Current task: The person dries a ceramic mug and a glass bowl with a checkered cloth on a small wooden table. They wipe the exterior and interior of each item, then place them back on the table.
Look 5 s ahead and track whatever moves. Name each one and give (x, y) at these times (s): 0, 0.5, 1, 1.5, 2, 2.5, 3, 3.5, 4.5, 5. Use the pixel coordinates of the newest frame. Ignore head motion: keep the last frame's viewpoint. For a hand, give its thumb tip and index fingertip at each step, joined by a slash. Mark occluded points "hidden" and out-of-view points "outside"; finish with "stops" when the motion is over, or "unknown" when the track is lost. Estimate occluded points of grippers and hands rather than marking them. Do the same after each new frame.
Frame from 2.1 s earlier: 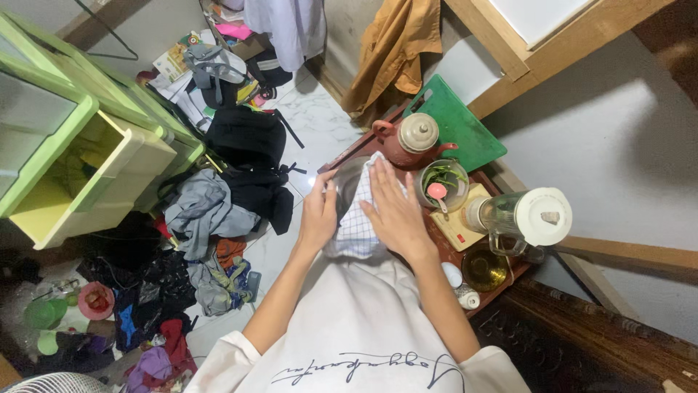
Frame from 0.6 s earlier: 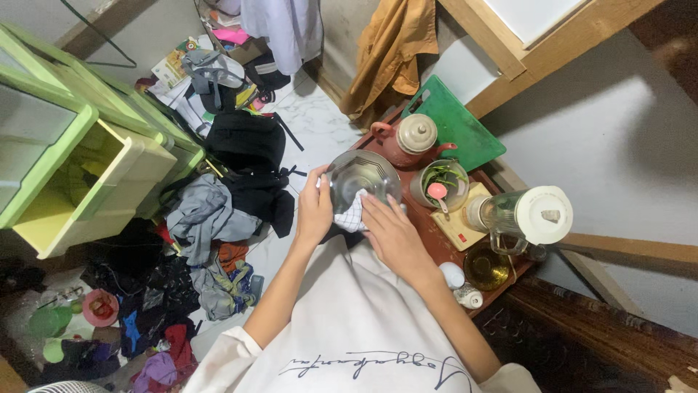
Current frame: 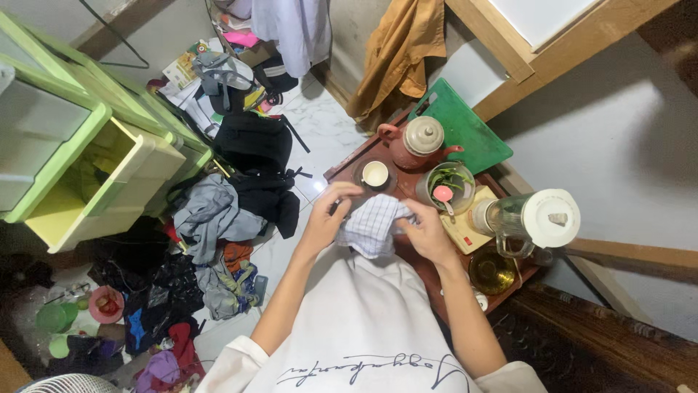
clear smoky glass bowl: (358, 218) (349, 194) (341, 197) (347, 205) (353, 204) (356, 208) (359, 205) (357, 213) (351, 204) (335, 193)
white and blue checkered cloth: (374, 224) (404, 203) (423, 232) (424, 218) (377, 203) (382, 215) (397, 204) (384, 193) (380, 181) (351, 155)
left hand: (348, 204)/(356, 196) (325, 194)/(327, 196) (321, 186)/(324, 191) (329, 185)/(332, 192) (336, 179)/(340, 188) (340, 186)/(342, 193) (335, 184)/(340, 194) (342, 182)/(345, 193) (327, 184)/(334, 193) (317, 167)/(322, 177)
right hand: (396, 221)/(392, 212) (437, 190)/(433, 177) (439, 203)/(444, 193) (420, 200)/(418, 191) (383, 206)/(378, 199) (395, 203)/(397, 197) (391, 204)/(393, 199) (365, 213)/(357, 195) (373, 196)/(362, 181) (347, 171)/(336, 158)

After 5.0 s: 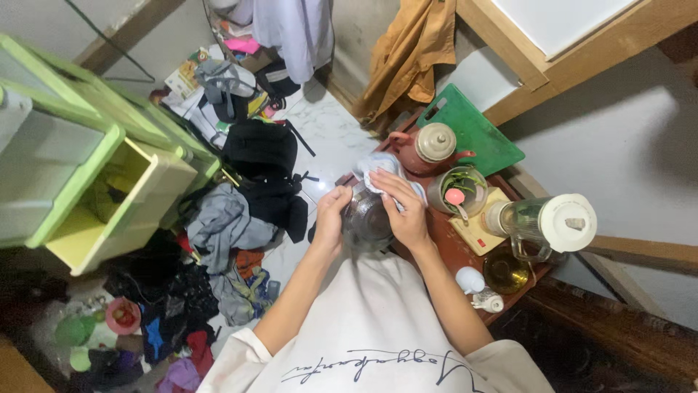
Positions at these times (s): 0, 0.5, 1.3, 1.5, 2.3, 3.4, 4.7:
clear smoky glass bowl: (369, 212) (360, 213) (347, 216) (360, 236) hidden (400, 235) (394, 248)
white and blue checkered cloth: (387, 177) (338, 147) (385, 198) (399, 226) (417, 239) (418, 255) (426, 232)
left hand: (351, 187)/(355, 196) (300, 154)/(313, 149) (356, 184)/(354, 193) (372, 204)/(367, 211) (388, 209)/(400, 213) (390, 202)/(396, 206) (384, 210)/(388, 215)
right hand: (383, 193)/(373, 180) (322, 202)/(312, 189) (375, 212)/(378, 197) (385, 240)/(390, 227) (370, 263)/(376, 248) (388, 272)/(400, 265) (415, 278)/(427, 269)

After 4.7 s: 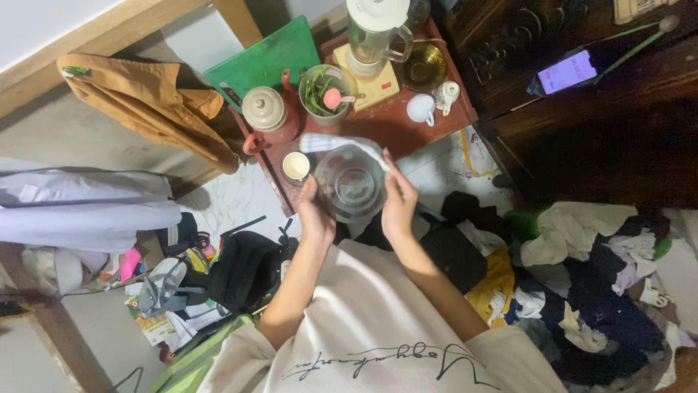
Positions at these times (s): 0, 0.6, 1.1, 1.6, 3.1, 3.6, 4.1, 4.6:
clear smoky glass bowl: (351, 183) (351, 178) (336, 184) (326, 169) (347, 201) (334, 175) (340, 192) (336, 178)
white and blue checkered cloth: (347, 145) (360, 179) (367, 160) (357, 145) (353, 168) (339, 202) (352, 188) (350, 186)
left hand: (311, 178)/(318, 174) (312, 168)/(323, 169) (327, 184)/(322, 168) (307, 195)/(299, 163) (322, 202)/(323, 176) (303, 183)/(298, 160) (318, 184)/(321, 166) (298, 179)/(302, 160)
right hand: (387, 175)/(385, 159) (383, 189)/(376, 183) (362, 213)/(359, 205) (384, 208)/(373, 199) (361, 167)/(367, 149) (343, 208)/(345, 195) (345, 184)/(347, 170) (330, 212)/(321, 197)

